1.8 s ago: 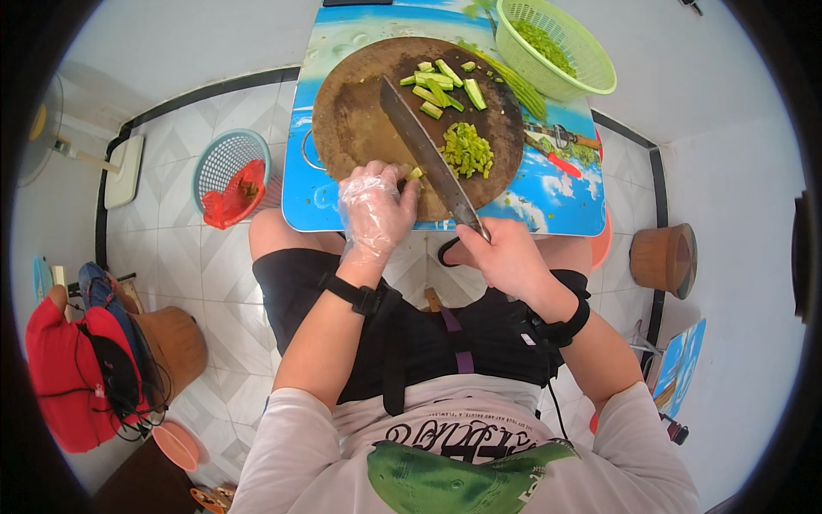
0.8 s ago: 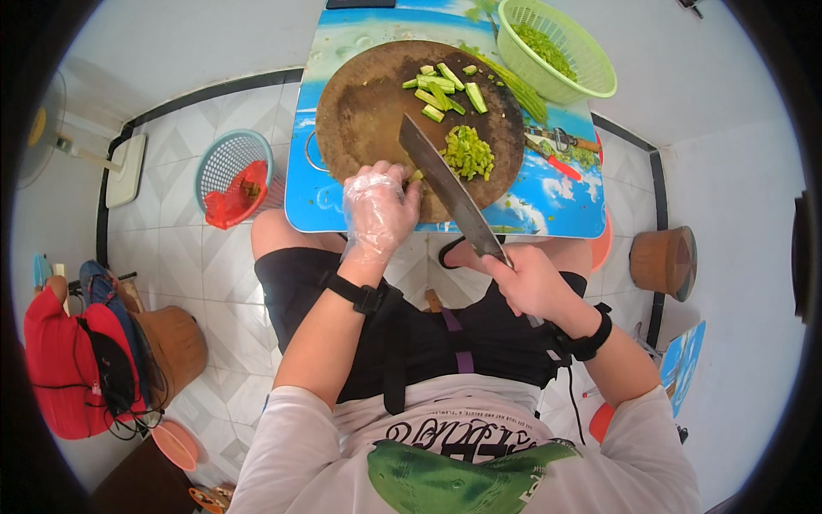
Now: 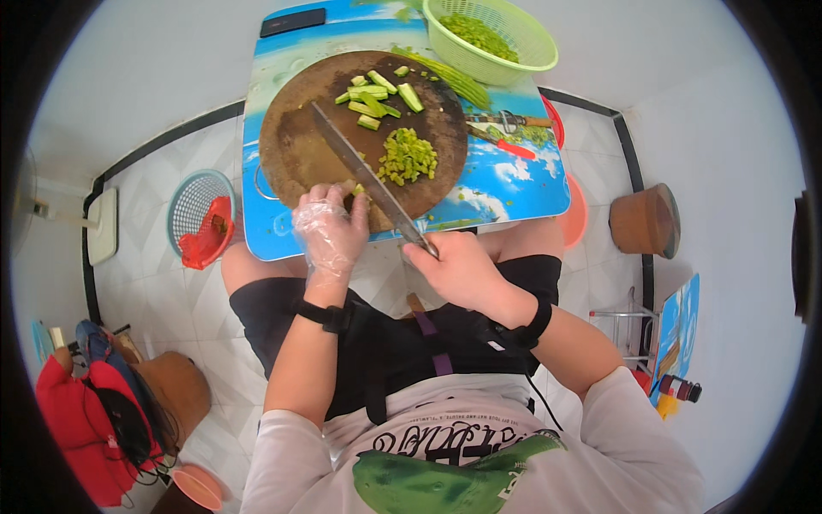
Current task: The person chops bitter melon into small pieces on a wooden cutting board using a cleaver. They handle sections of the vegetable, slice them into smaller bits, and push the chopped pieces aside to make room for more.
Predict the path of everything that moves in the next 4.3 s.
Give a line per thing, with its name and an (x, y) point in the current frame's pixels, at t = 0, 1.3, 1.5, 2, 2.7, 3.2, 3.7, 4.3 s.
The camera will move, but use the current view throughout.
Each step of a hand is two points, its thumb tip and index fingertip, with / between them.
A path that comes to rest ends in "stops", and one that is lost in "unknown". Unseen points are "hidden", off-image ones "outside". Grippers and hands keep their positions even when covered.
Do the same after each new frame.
steel cleaver: (371, 182) (375, 193) (379, 191) (383, 186) (381, 185) (397, 204) (384, 191) (374, 173)
right hand: (407, 249)/(425, 262) (410, 256)/(428, 273) (411, 254)/(429, 268) (416, 251)/(430, 264) (413, 245)/(433, 262) (434, 263)/(453, 281) (421, 242)/(442, 270) (411, 231)/(432, 249)

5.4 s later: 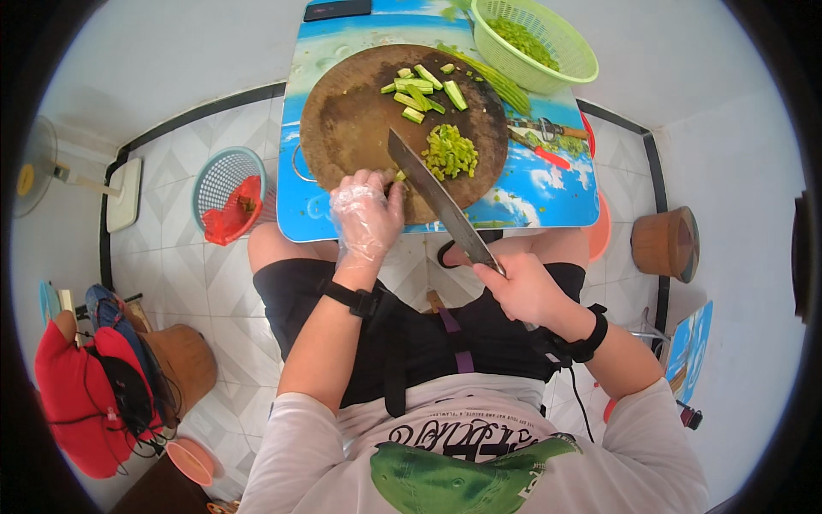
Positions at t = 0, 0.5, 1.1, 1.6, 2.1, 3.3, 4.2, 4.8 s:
steel cleaver: (444, 206) (438, 187) (425, 182) (445, 212) (428, 191) (409, 166) (443, 207) (413, 164)
right hand: (477, 267)/(496, 290) (468, 251)/(485, 269) (457, 246)/(472, 264) (476, 276)/(490, 292) (463, 249)/(480, 275) (441, 226)/(458, 244) (476, 264)/(494, 292) (443, 224)/(459, 245)

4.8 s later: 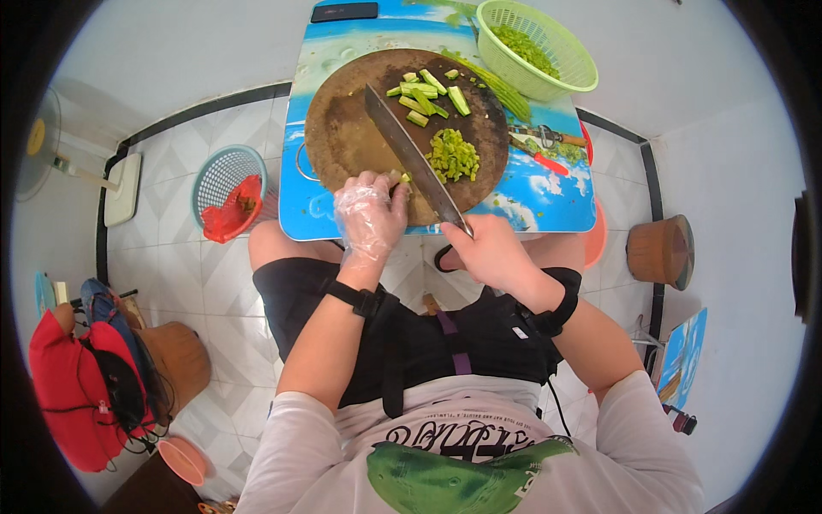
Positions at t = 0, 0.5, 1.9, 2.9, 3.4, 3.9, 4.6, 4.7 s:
steel cleaver: (416, 166) (416, 170) (418, 170) (449, 214) (415, 169) (417, 168) (432, 191) (441, 202)
right hand: (444, 225)/(459, 247) (444, 228)/(458, 247) (442, 230)/(463, 249) (477, 276)/(494, 299) (440, 226)/(459, 256) (445, 228)/(461, 249) (460, 250)/(474, 274) (470, 262)/(486, 288)

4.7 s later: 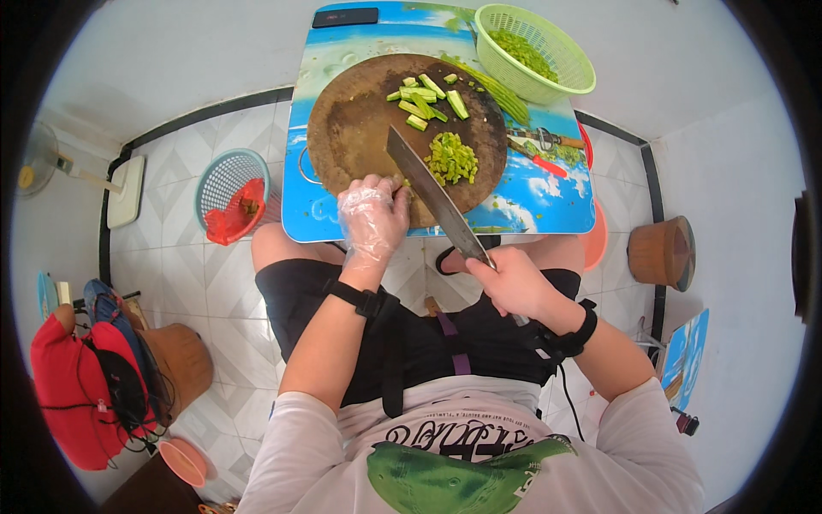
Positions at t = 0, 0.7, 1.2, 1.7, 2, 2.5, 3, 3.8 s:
steel cleaver: (441, 204) (414, 164) (417, 171) (415, 172) (420, 171) (417, 173) (440, 210) (431, 183)
right hand: (469, 263)/(485, 289) (444, 223)/(459, 251) (444, 230)/(459, 248) (443, 231)/(457, 247) (445, 231)/(460, 251) (445, 233)/(458, 252) (471, 270)/(480, 287) (458, 246)/(470, 264)

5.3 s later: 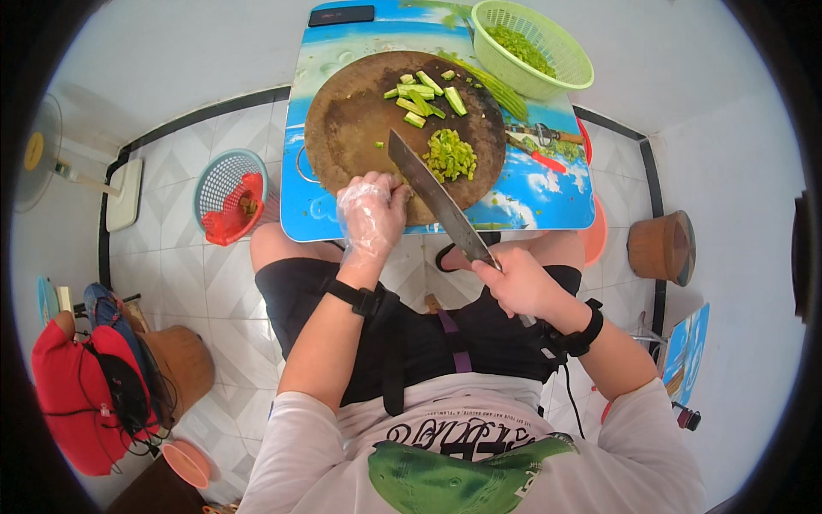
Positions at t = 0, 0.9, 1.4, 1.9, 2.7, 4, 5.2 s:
steel cleaver: (443, 206) (417, 173) (416, 173) (421, 181) (409, 162) (412, 172) (432, 190)
right hand: (474, 263)/(490, 289) (445, 231)/(465, 257) (445, 230)/(465, 255) (452, 239)/(469, 264) (439, 219)/(459, 244) (446, 228)/(464, 249) (468, 242)/(480, 264)

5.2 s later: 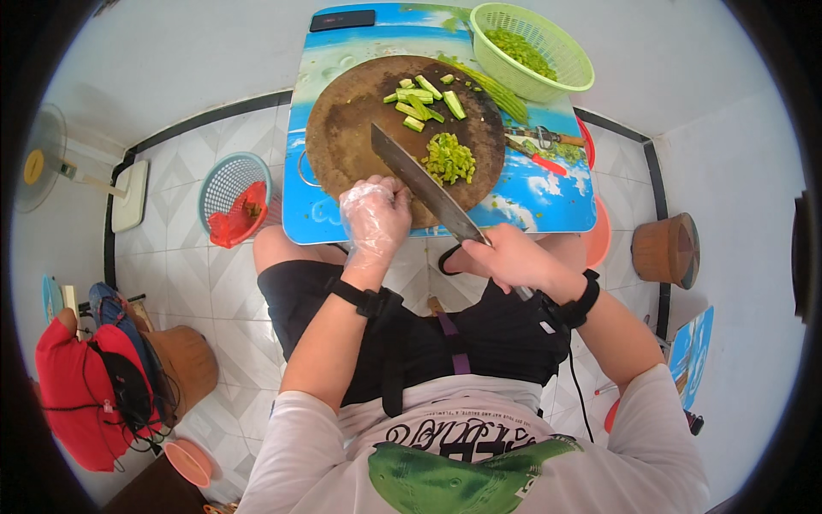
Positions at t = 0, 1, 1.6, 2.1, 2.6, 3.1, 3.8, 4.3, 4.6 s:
steel cleaver: (430, 193) (427, 186) (464, 183) (421, 226) (435, 176) (372, 182) (345, 175) (346, 174) (359, 178)
left hand: (402, 191)/(397, 191) (398, 201)/(393, 194) (425, 209)/(415, 209) (358, 225)/(353, 213) (358, 171)/(366, 193) (364, 188)/(363, 173) (348, 186)/(358, 175) (347, 183)/(343, 166) (357, 183)/(363, 173)
right hand: (466, 245)/(479, 267) (467, 244)/(477, 247) (492, 255)/(505, 253) (464, 288)/(480, 277) (478, 256)/(488, 248) (460, 114)/(474, 124) (373, 24)/(369, 19) (439, 118)/(435, 114) (511, 215)/(517, 202)

